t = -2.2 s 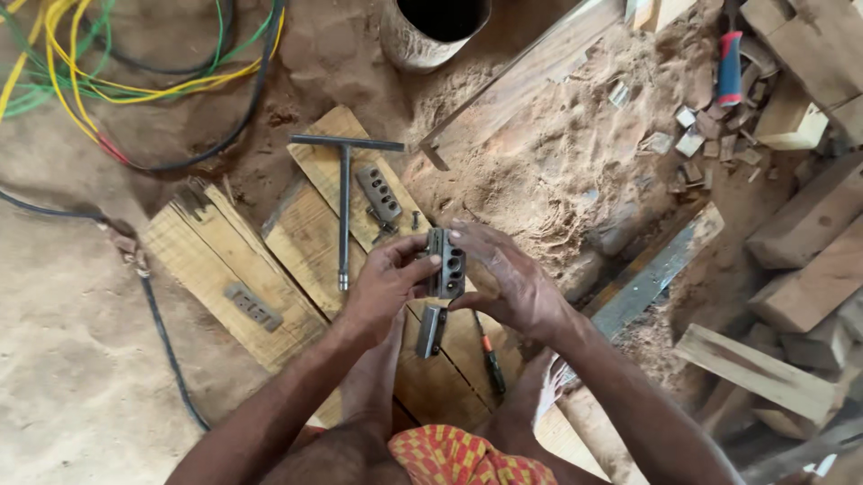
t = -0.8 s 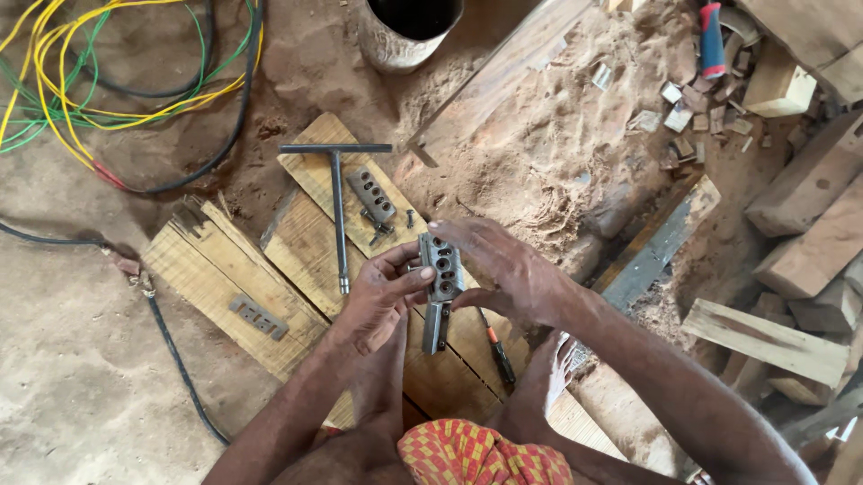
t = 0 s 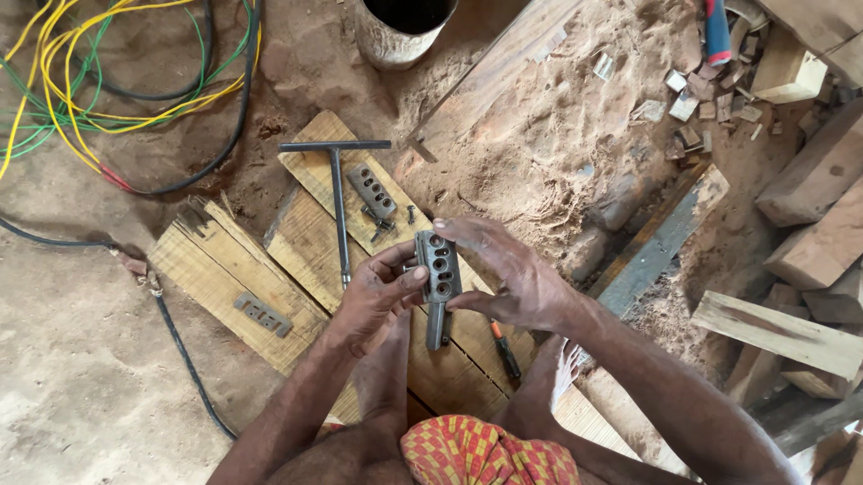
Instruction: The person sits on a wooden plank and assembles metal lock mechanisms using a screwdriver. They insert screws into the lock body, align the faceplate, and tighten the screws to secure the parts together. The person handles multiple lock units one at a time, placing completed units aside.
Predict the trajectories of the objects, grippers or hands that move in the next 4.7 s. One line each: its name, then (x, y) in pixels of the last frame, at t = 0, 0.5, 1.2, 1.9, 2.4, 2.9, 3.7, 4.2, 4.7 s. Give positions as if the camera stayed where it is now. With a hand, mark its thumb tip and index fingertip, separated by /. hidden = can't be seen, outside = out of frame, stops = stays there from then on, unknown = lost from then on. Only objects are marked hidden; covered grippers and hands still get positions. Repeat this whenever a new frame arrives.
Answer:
metal lock body with holed faceplate: (438, 265) (446, 265) (447, 267) (449, 266) (453, 259) (502, 225) (632, 171) (721, 86) (729, 47)
left hand: (431, 264)/(442, 238) (438, 260)/(448, 232) (440, 261)/(449, 238) (442, 264)/(449, 241) (449, 261)/(454, 238) (496, 226)/(500, 206) (635, 172)/(636, 154) (730, 82)/(724, 60) (750, 35)/(728, 14)
right hand: (446, 312)/(438, 226) (462, 310)/(447, 233) (459, 312)/(443, 238) (464, 314)/(447, 239) (465, 302)/(452, 228) (522, 281)/(527, 180) (484, 324)/(487, 302) (467, 307)/(470, 285) (474, 299)/(475, 282)

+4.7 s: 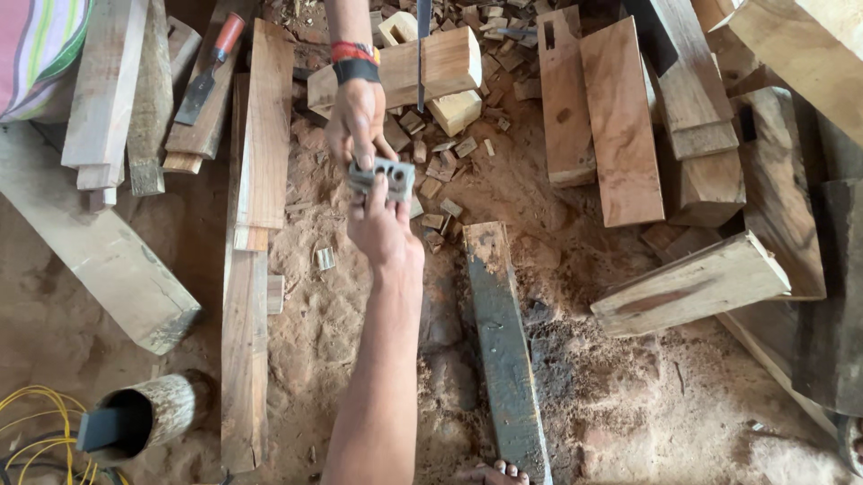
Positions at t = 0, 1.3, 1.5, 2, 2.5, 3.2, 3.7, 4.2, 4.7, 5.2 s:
left hand: (375, 171)/(362, 164) (322, 442)/(325, 417) (332, 459)/(336, 431) (311, 459)/(312, 439) (311, 460)/(315, 439) (309, 470)/(311, 450) (305, 472)/(306, 452) (307, 473)/(308, 454) (305, 471)/(306, 454) (299, 470)/(301, 454)
right hand: (453, 453)/(448, 432) (466, 446)/(461, 430) (471, 443)/(466, 425) (468, 444)/(463, 429) stops

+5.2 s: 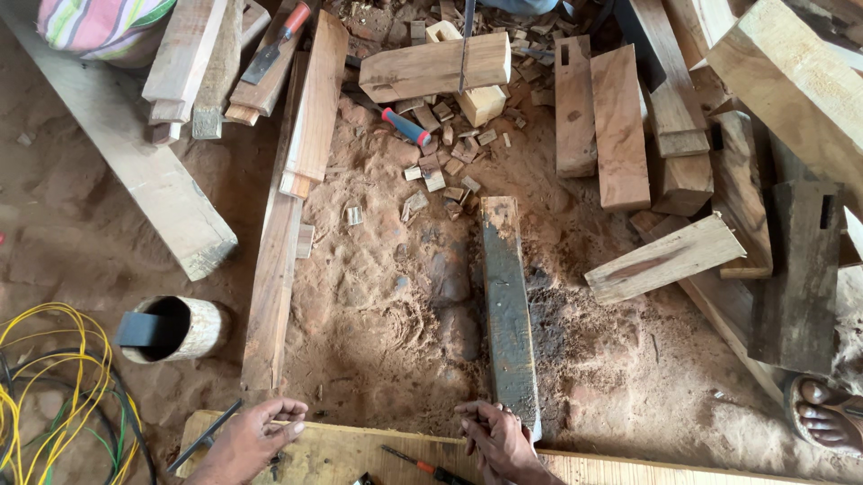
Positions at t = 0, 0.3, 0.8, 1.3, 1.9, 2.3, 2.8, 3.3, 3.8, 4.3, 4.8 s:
left hand: (305, 425)/(305, 414) (305, 425)/(304, 411) (298, 425)/(295, 415) (295, 424)/(291, 414) (286, 427)/(285, 415) (285, 424)/(284, 413) (286, 422)/(281, 412) (299, 432)/(291, 421) (299, 457)/(294, 437) stops
right hand: (459, 419)/(453, 405) (457, 418)/(451, 404) (459, 416)/(452, 404) (459, 417)/(453, 404) (460, 417)/(455, 405) (459, 417)/(453, 404) (460, 413)/(454, 402) (467, 407)/(458, 397) (474, 400)/(465, 392) (473, 400)/(464, 392) (468, 399)/(458, 390)

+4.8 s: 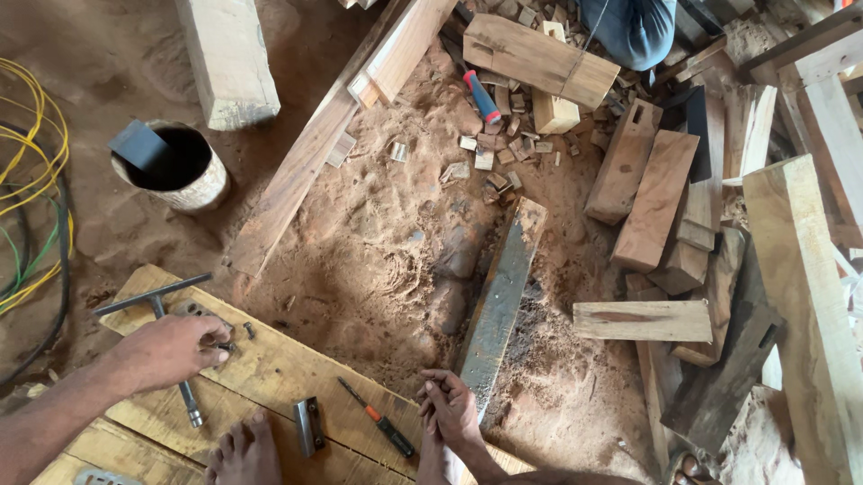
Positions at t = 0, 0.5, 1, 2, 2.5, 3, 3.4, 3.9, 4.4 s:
left hand: (229, 358)/(225, 339) (232, 355)/(226, 338) (228, 356)/(223, 337) (215, 359)/(215, 338) (216, 355)/(214, 336) (214, 354)/(211, 333) (215, 353)/(213, 333) (194, 347)/(191, 334) (284, 377)/(285, 370)
right hand: (422, 367)/(413, 357) (422, 371)/(413, 360) (421, 372)/(414, 362) (419, 374)/(412, 365) (419, 375)/(411, 365) (419, 373)/(411, 363) (418, 372)/(410, 361) (424, 378)/(416, 370) (394, 395)/(389, 386)

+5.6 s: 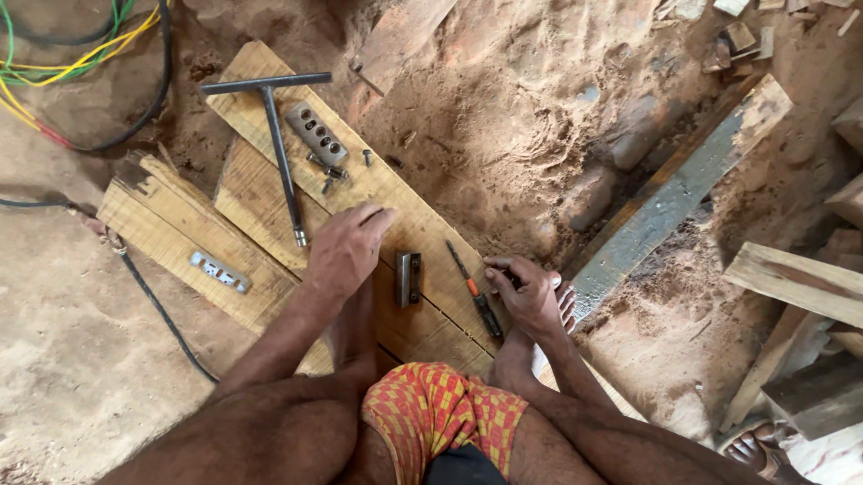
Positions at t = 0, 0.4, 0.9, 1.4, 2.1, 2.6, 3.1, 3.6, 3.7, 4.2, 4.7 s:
left hand: (388, 218)/(401, 200) (391, 217)/(398, 203) (388, 205)/(386, 196) (360, 172)/(368, 174) (375, 161)/(368, 161) (294, 138)/(294, 131) (293, 141)/(289, 136) (291, 132)/(291, 131) (288, 132)/(288, 133) (284, 132)/(292, 137) (283, 131)/(288, 140)
right hand: (480, 264)/(479, 252) (484, 266)/(482, 253) (476, 268)/(479, 256) (472, 266)/(475, 258) (470, 241)/(468, 233) (473, 240)/(466, 232) (483, 233)/(474, 226) stops

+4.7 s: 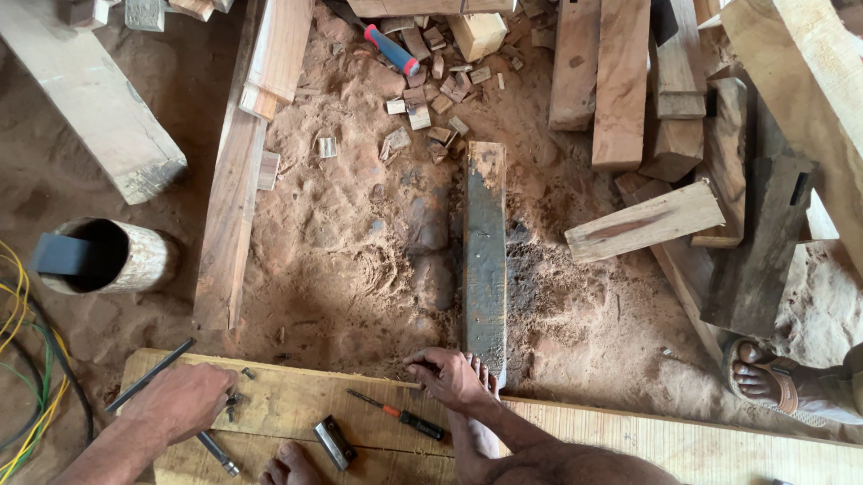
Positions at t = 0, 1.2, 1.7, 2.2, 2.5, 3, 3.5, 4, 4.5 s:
metal lock body with holed faceplate: hidden hidden hidden hidden hidden hidden hidden (352, 100) (350, 158)
left hand: (211, 392)/(223, 394) (213, 391)/(216, 396) (209, 392)/(213, 396) (209, 391)/(221, 386) (249, 392)/(247, 379) (295, 397)/(298, 379) (299, 395)/(290, 373) (325, 325)/(337, 291) (368, 165)/(327, 148)
right hand: (401, 362)/(399, 359) (400, 364)/(399, 359) (400, 363)/(398, 358) (399, 362)/(395, 356) (407, 361)/(400, 352) (429, 355)/(424, 347) (428, 354)/(420, 347) (409, 305)/(402, 303) (405, 397)/(398, 392)

